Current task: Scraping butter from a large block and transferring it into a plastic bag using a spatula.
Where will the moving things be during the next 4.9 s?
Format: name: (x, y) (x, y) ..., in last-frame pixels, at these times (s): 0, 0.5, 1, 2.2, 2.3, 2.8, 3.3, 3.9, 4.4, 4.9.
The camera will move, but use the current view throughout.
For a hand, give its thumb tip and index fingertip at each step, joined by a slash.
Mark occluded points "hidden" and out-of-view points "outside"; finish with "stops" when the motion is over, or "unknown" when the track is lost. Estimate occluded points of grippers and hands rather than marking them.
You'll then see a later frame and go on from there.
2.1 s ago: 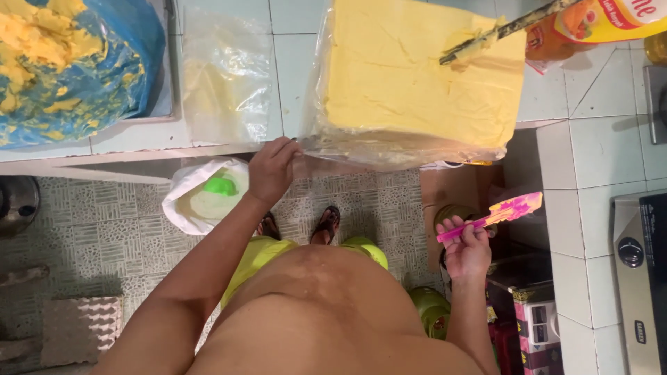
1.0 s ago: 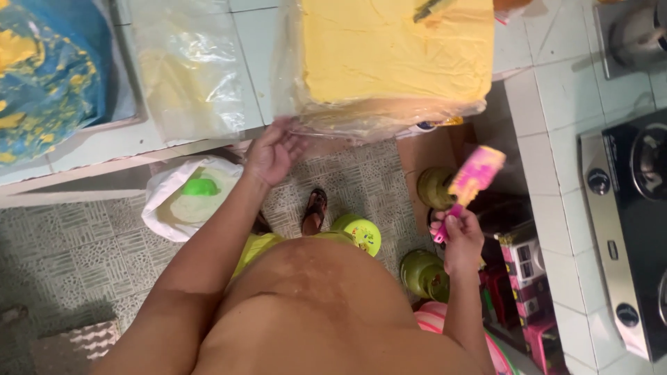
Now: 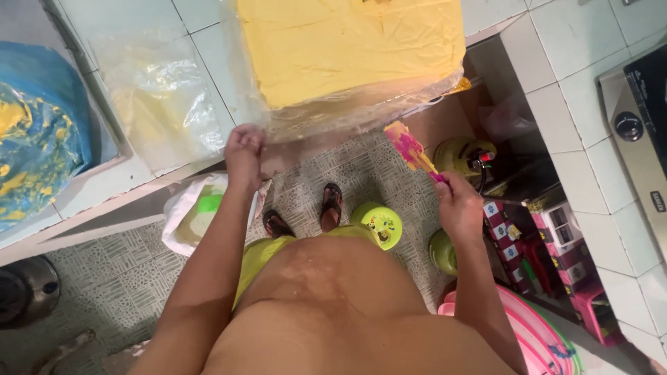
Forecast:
pink spatula: (419, 158) (425, 137) (351, 131) (365, 146) (379, 148) (445, 170) (517, 164) (551, 115) (544, 54) (537, 70)
clear plastic butter wrapper: (349, 112) (347, 110) (338, 106) (327, 113) (327, 113) (342, 112) (342, 112) (347, 112) (363, 109) (385, 108)
left hand: (255, 138)/(247, 126) (218, 97)/(230, 91) (204, 59)/(224, 62) (248, 121)/(245, 108) (249, 132)/(249, 115) (361, 162)/(362, 150) (425, 105)/(413, 96) (427, 88)/(427, 79) (426, 100)/(420, 96) (432, 96)/(427, 90)
right hand: (435, 181)/(437, 174) (445, 157)/(450, 152) (390, 146)/(373, 140) (395, 168)/(386, 163) (405, 167)/(400, 164) (458, 202)/(464, 194) (526, 187)/(531, 181) (563, 134)/(569, 126) (565, 85)/(560, 76) (566, 96)/(556, 89)

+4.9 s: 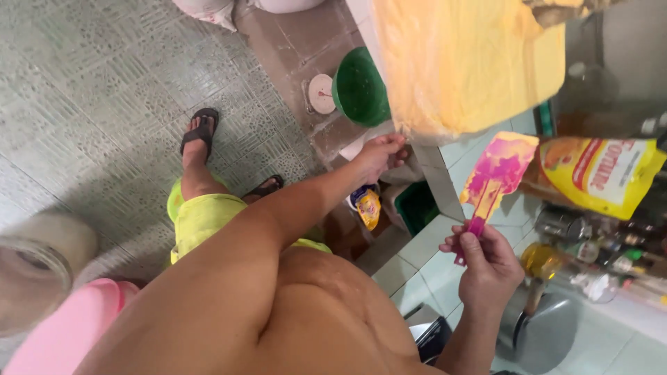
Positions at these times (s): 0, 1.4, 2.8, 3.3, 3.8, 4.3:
pink spatula: (489, 194) (405, 176) (401, 147) (366, 16) (358, 144) (306, 25)
clear plastic butter wrapper: (401, 68) (395, 55) hidden (391, 32) (379, 25) (385, 4)
left hand: (403, 142)/(406, 138) (387, 129)/(392, 135) unknown
right hand: (467, 236)/(469, 225) (411, 212)/(412, 207) (395, 179)/(397, 178) (362, 58)/(360, 53) (329, 155)/(337, 157) (268, 14)/(274, 14)

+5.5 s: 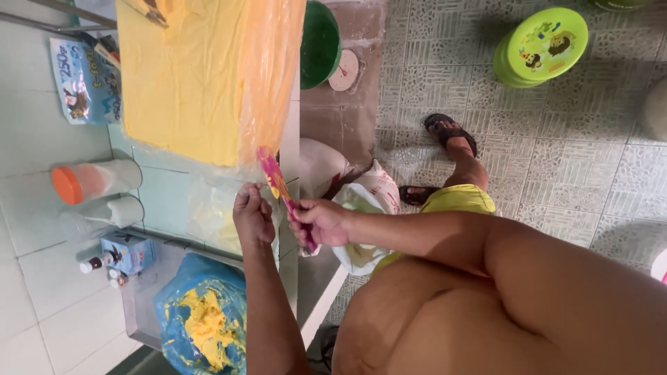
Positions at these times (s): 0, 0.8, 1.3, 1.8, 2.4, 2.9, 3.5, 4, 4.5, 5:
pink spatula: (281, 191) (287, 180) (285, 176) (286, 171) (299, 148) (309, 165) (310, 151) (292, 65) outside (307, 177)
clear plastic butter wrapper: (269, 89) (274, 82) (273, 78) (273, 76) (271, 79) (275, 90) (282, 86) (277, 76) (276, 89) (278, 83)
left hand: (251, 186)/(252, 184) (264, 180)/(265, 179) (263, 179)/(263, 179) (262, 182)/(263, 180) (261, 182)/(262, 181) (263, 175)/(263, 176) (266, 161)/(263, 163) (264, 162)/(263, 166) (262, 165)/(262, 167) (265, 167)/(265, 171)
right hand: (292, 213)/(294, 211) (300, 199)/(299, 200) (295, 197)/(295, 198) (298, 192)/(299, 195) (314, 170)/(315, 177) (331, 162)/(330, 160) (344, 147)/(339, 148) (325, 78)/(317, 70) outside (326, 190)/(327, 185)

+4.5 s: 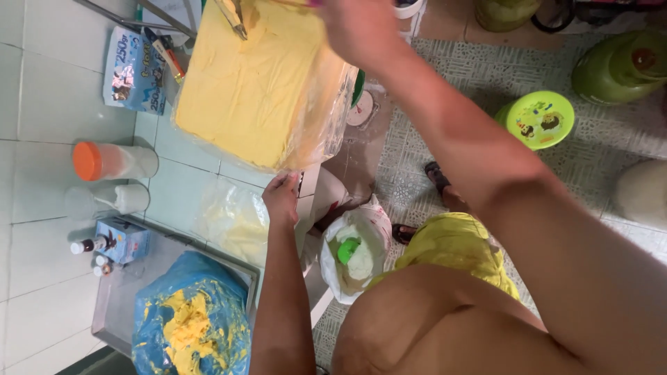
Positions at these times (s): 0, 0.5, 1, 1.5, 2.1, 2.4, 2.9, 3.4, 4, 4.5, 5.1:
pink spatula: (302, 3) (333, 193) (329, 179) (365, 96) (340, 173) (329, 187) (358, 140) (347, 153) (330, 172) (357, 145) (347, 183)
left hand: (295, 174)/(294, 176) (294, 177)/(295, 181) (290, 179)/(289, 180) (283, 184)/(286, 183) (296, 183)/(298, 181) (299, 180)/(301, 179) (295, 172)/(295, 172) (288, 177)/(291, 173) (287, 176)/(291, 174) (287, 177)/(292, 174) (272, 189)/(271, 184)
right hand: (350, 9)/(327, 5) (349, 208)/(351, 203) (341, 195)/(345, 195) (370, 131)/(371, 134) (351, 190)/(355, 191) (342, 201)/(345, 203) (396, 137)/(386, 143) (377, 149)/(369, 153) (361, 167)/(359, 169) (397, 135)/(385, 144) (358, 200)/(362, 200)

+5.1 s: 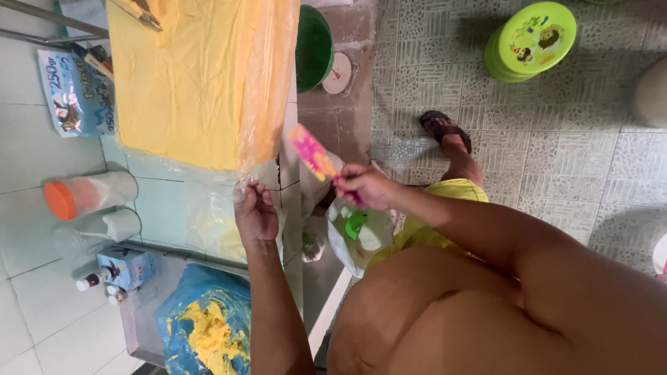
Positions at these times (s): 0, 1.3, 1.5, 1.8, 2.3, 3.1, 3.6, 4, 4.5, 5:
pink spatula: (322, 164) (313, 125) (307, 141) (325, 43) (317, 24) (312, 97) (321, 13) (341, 49) outside (362, 19)
clear plastic butter wrapper: (267, 89) (265, 86) (264, 88) (264, 84) (265, 79) (268, 83) (269, 96) (269, 89) (272, 94) (280, 73)
left hand: (248, 187)/(245, 182) (246, 190)/(249, 186) (247, 190)/(250, 186) (249, 192)/(252, 187) (253, 193)/(258, 187) (274, 180)/(280, 160) (279, 194)/(284, 182) (290, 185)/(295, 173) (289, 184)/(292, 181) (324, 138)/(307, 128)
right hand: (339, 179)/(344, 178) (318, 144)/(321, 150) (318, 154)/(323, 159) (338, 65)/(342, 75) (333, 44)/(334, 56) (333, 116)/(339, 119) (338, 30)/(340, 44) (360, 63)/(364, 73) (357, 28)/(361, 39) (384, 39)/(386, 48)

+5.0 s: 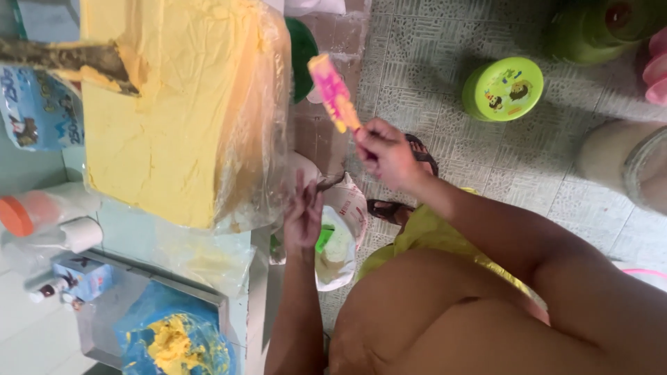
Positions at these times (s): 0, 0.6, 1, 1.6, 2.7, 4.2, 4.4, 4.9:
pink spatula: (342, 108) (347, 107) (327, 139) (308, 154) (311, 107) (296, 123) (299, 95) (355, 24)
clear plastic butter wrapper: (258, 130) (272, 127) (257, 133) (249, 135) (245, 132) (252, 143) (256, 139) (280, 135)
left hand: (296, 196)/(281, 185) (314, 113)/(313, 103) (301, 119)/(304, 113) (275, 145)/(285, 153) (269, 145)/(275, 157) (288, 147)/(287, 148) (289, 144)/(288, 146) (301, 184)/(299, 173)
right hand: (360, 131)/(362, 138) (367, 129)/(369, 138) (345, 156)/(351, 163) (321, 171)/(326, 175) (326, 128)/(331, 139) (319, 133)/(323, 142) (321, 113)/(324, 120) (386, 59)/(393, 51)

